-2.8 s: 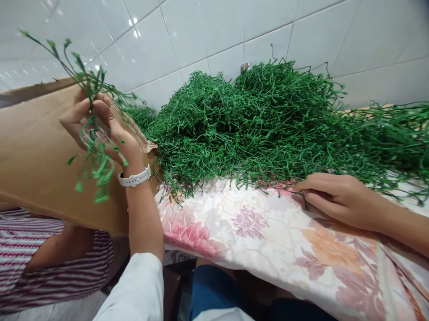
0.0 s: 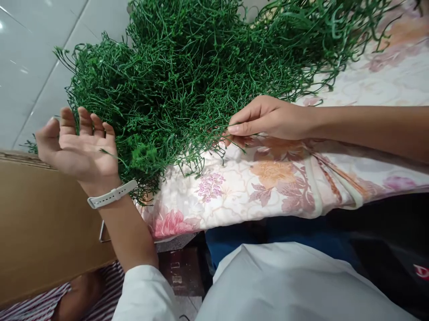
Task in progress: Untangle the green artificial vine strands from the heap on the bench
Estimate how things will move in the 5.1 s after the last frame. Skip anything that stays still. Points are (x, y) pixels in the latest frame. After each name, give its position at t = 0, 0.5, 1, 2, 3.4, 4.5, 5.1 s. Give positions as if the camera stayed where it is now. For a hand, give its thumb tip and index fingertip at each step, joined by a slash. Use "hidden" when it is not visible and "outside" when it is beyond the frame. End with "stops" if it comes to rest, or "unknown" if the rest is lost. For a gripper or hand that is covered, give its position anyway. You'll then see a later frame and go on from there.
green artificial vine sprig: (175, 137) (201, 143) (224, 148) (232, 167) (221, 170) (221, 150) (232, 158)
left hand: (146, 96)/(144, 83) (226, 152)/(216, 130) (239, 156)/(230, 151) (246, 173)/(224, 179) (235, 168)/(214, 177) (228, 153)/(221, 152) (228, 159)/(223, 162)
right hand: (224, 136)/(242, 146) (228, 155)/(250, 148) (230, 147)/(246, 141) (238, 172)/(271, 153) (263, 53)/(271, 51) (227, 146)/(249, 141) (225, 155)/(242, 159)

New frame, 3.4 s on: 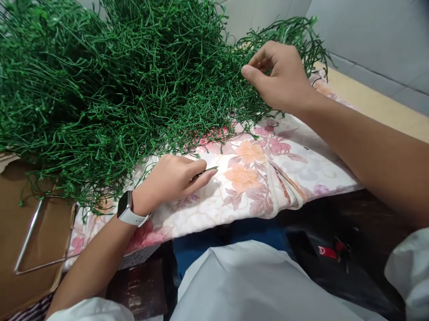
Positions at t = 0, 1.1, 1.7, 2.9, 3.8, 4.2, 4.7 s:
green artificial vine sprig: (200, 175) (203, 154) (211, 164) (194, 201) (185, 171) (186, 167) (188, 171)
left hand: (213, 173)/(192, 181) (209, 158)/(200, 156) (207, 164)/(201, 167) (223, 233)/(197, 222) (206, 151)/(197, 162) (203, 145)/(196, 138) (210, 147)/(199, 145)
right hand: (241, 75)/(248, 75) (210, 150)/(229, 148) (205, 160)/(221, 165) (249, 224)/(256, 203) unknown

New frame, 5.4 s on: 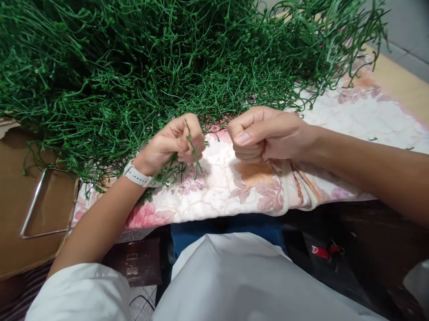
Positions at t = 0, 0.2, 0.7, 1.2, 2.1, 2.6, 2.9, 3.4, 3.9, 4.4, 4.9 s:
green artificial vine sprig: (181, 162) (177, 153) (194, 161) (198, 160) (202, 162) (199, 182) (193, 192) (196, 172) (199, 163) (196, 177) (191, 170)
left hand: (208, 146)/(189, 145) (200, 111)/(192, 123) (216, 134)/(213, 138) (224, 137)/(210, 137) (230, 143)/(212, 140) (230, 184)/(215, 174) (218, 199)/(208, 197) (228, 154)/(210, 150) (221, 129)/(208, 132) (226, 167)/(208, 156) (210, 141)/(196, 139)
right hand: (230, 143)/(254, 141) (233, 101)/(242, 109) (249, 73)/(239, 57) (217, 144)/(224, 145) (218, 111)/(220, 128) (226, 156)/(246, 160) (235, 181)/(257, 183) (242, 89)/(242, 67) (212, 146)/(223, 141) (222, 158)/(233, 163) (231, 128)/(239, 132)

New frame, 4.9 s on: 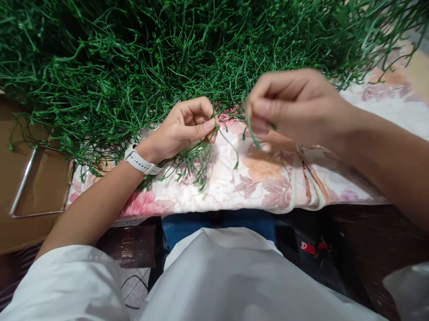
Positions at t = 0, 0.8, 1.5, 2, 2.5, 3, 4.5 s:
green artificial vine sprig: (198, 159) (203, 161) (203, 153) (204, 154) (207, 155) (205, 153) (209, 165)
left hand: (223, 127)/(205, 124) (236, 136)/(218, 133) (231, 110)/(213, 115) (231, 109)/(219, 112) (233, 114)/(223, 116) (232, 110)/(220, 114) (236, 166)/(197, 163)
right hand: (250, 113)/(257, 119) (229, 146)/(239, 154) (265, 85)/(293, 92) (236, 104)/(234, 82) (260, 73)/(270, 43) (218, 156)/(220, 145) (237, 153)/(251, 166)

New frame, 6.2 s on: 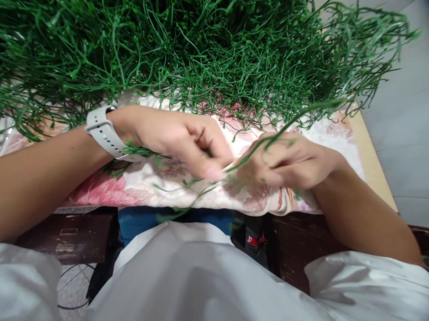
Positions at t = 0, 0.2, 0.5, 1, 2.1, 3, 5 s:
green artificial vine sprig: (191, 178) (177, 106) (208, 137) (206, 139) (192, 139) (194, 143) hidden
left hand: (213, 208)/(173, 163) (221, 90)/(166, 105) (249, 125)/(199, 129) (250, 125)/(223, 128) (244, 126)/(191, 124) (248, 132)/(215, 127) unknown
right hand: (299, 178)/(292, 183) (417, 46)/(383, 91) (284, 74)/(295, 50) (247, 117)/(241, 111) (409, 28)/(379, 61) (227, 139)/(242, 149) (80, 144)/(77, 111)

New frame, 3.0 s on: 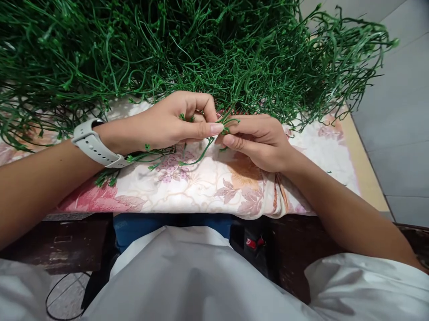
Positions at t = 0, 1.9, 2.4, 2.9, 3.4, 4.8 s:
green artificial vine sprig: hidden hidden (157, 70) (183, 95) (176, 113) (171, 131)
right hand: (220, 146)/(236, 154) (75, 152)/(73, 120) (152, 142)/(156, 141) (202, 102)/(198, 86) (200, 109)/(202, 119) (186, 125)/(199, 133)

